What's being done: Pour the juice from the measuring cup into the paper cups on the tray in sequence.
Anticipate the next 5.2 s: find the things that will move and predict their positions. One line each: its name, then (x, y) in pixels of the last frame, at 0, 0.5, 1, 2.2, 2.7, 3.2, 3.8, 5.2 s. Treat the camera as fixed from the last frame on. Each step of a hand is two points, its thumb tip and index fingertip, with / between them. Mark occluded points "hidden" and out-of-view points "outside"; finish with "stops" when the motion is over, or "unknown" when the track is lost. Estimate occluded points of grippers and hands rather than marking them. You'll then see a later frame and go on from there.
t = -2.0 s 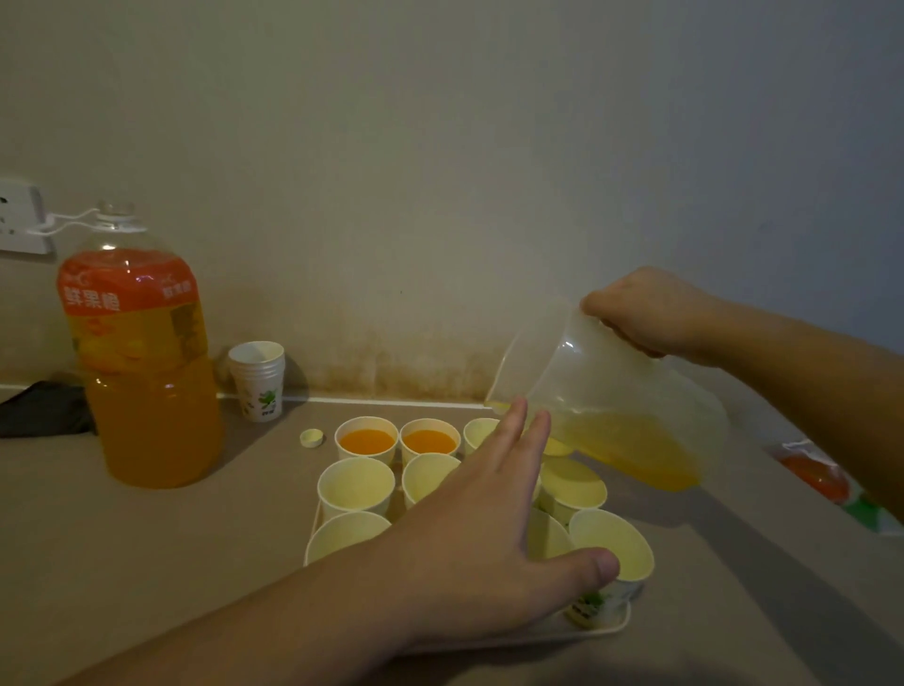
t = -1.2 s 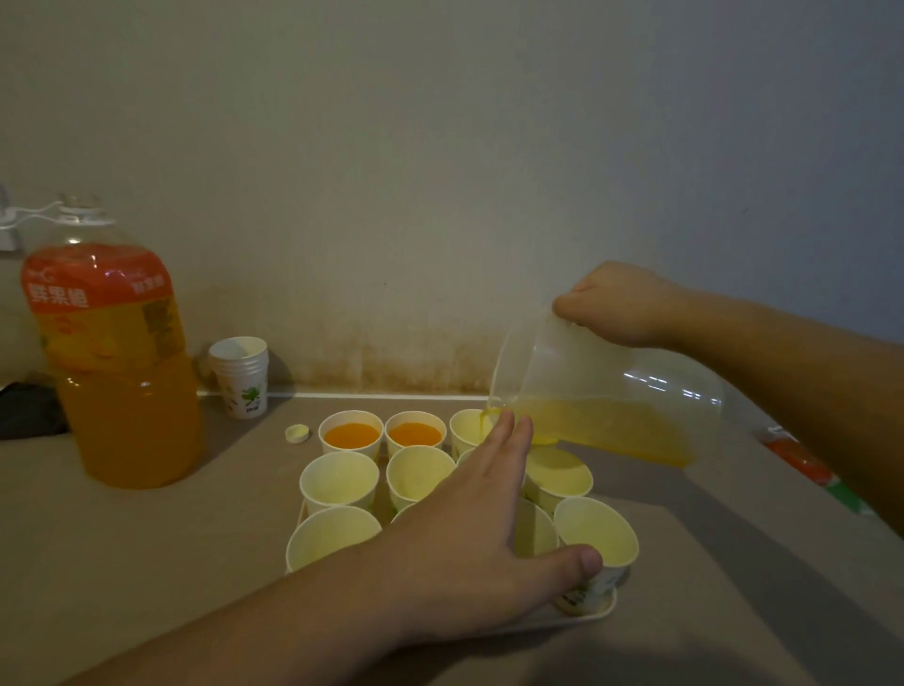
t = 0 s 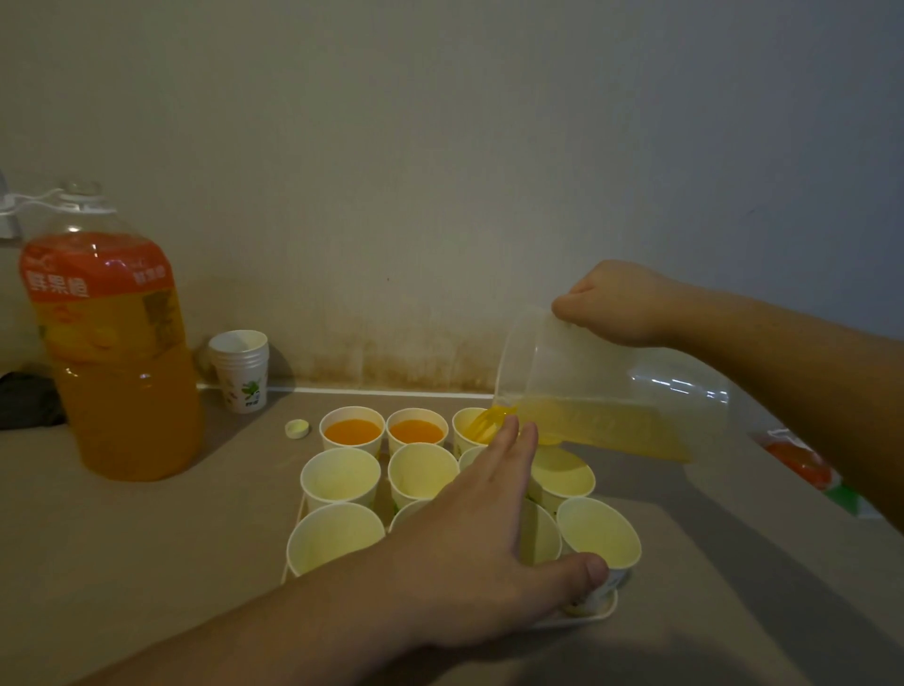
clear plastic measuring cup: (612, 386) (613, 388) (613, 384) (613, 385) (666, 389) (685, 389) (678, 379) (667, 379)
left hand: (608, 569)/(540, 406) (616, 574)/(545, 409) (615, 576)/(547, 409) (638, 563)/(571, 397) (682, 560)/(603, 396) (688, 567)/(607, 409) (684, 568)/(603, 412) (704, 577)/(619, 420)
right hand: (561, 302)/(600, 324) (561, 306)/(600, 324) (556, 305)/(595, 325) (597, 302)/(631, 323) (635, 304)/(664, 335) (624, 304)/(666, 333) (606, 300)/(641, 333) (596, 306)/(640, 335)

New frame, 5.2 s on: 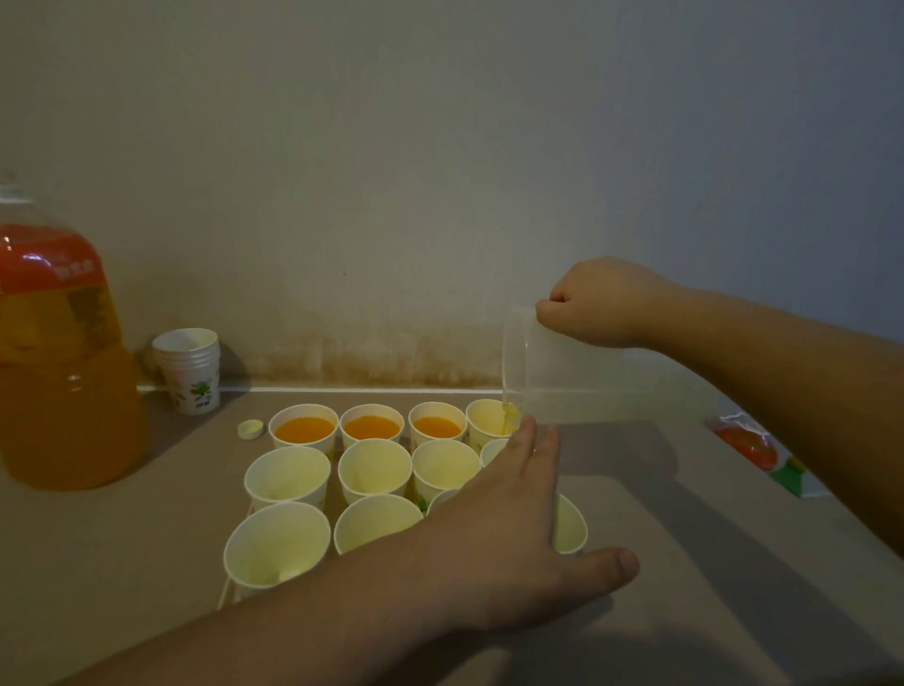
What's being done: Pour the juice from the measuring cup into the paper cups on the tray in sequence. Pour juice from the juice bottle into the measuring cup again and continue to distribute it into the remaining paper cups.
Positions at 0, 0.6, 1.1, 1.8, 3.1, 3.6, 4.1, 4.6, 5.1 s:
clear plastic measuring cup: (610, 368) (597, 361) (599, 362) (597, 350) outside outside outside outside outside
large orange juice bottle: (54, 345) (54, 345) (54, 345) (54, 345) (54, 345) (54, 345) (54, 345) (43, 348) (28, 364)
left hand: (635, 558)/(562, 409) (635, 561)/(562, 408) (639, 590)/(570, 425) (588, 496)/(525, 372) outside outside outside outside outside
right hand: (542, 297)/(584, 326) (526, 302)/(569, 329) (536, 298)/(581, 325) (583, 263)/(610, 294) outside outside outside/(121, 278) outside/(102, 302) outside/(76, 303)

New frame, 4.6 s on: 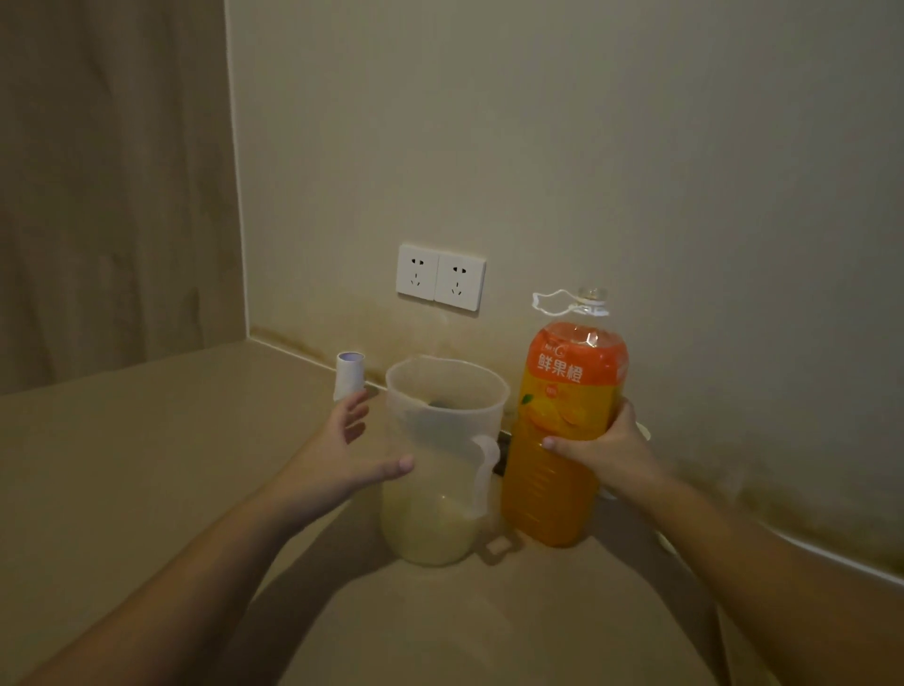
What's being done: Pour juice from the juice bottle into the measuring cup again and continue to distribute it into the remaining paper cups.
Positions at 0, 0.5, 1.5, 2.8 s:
clear plastic measuring cup: (441, 460) (431, 444) (393, 447) (383, 451)
large orange juice bottle: (565, 421) (562, 434) (613, 474) (615, 439)
left hand: (416, 464)/(371, 387) (431, 459)/(408, 447) (352, 409)/(365, 433) (344, 412)/(359, 435)
right hand: (540, 437)/(596, 389) (542, 442)/(586, 388) (608, 502)/(577, 392) (608, 461)/(552, 369)

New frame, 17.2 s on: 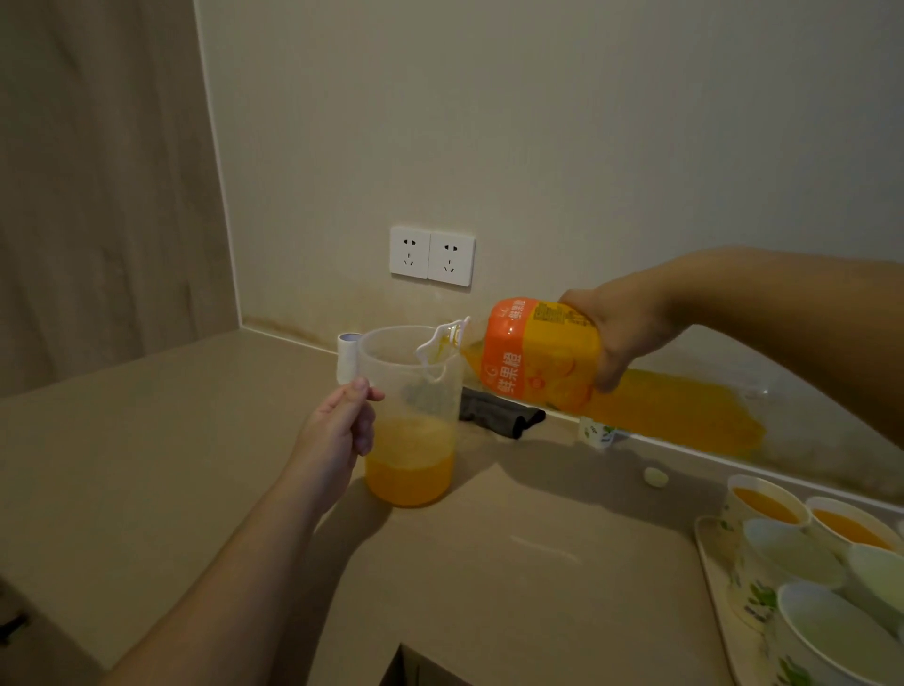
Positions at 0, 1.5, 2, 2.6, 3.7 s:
clear plastic measuring cup: (411, 414) (450, 414) (454, 420) (453, 435) (484, 470)
large orange juice bottle: (600, 378) (555, 393) (571, 400) stops
left hand: (362, 381)/(381, 398) (422, 387)/(439, 408) (442, 383)/(435, 410) (411, 400)/(403, 401) (496, 465)/(454, 379)
right hand: (591, 395)/(567, 332) (535, 414)/(571, 354) (564, 375)/(600, 332) (471, 401)/(466, 437) (561, 390)/(576, 429)

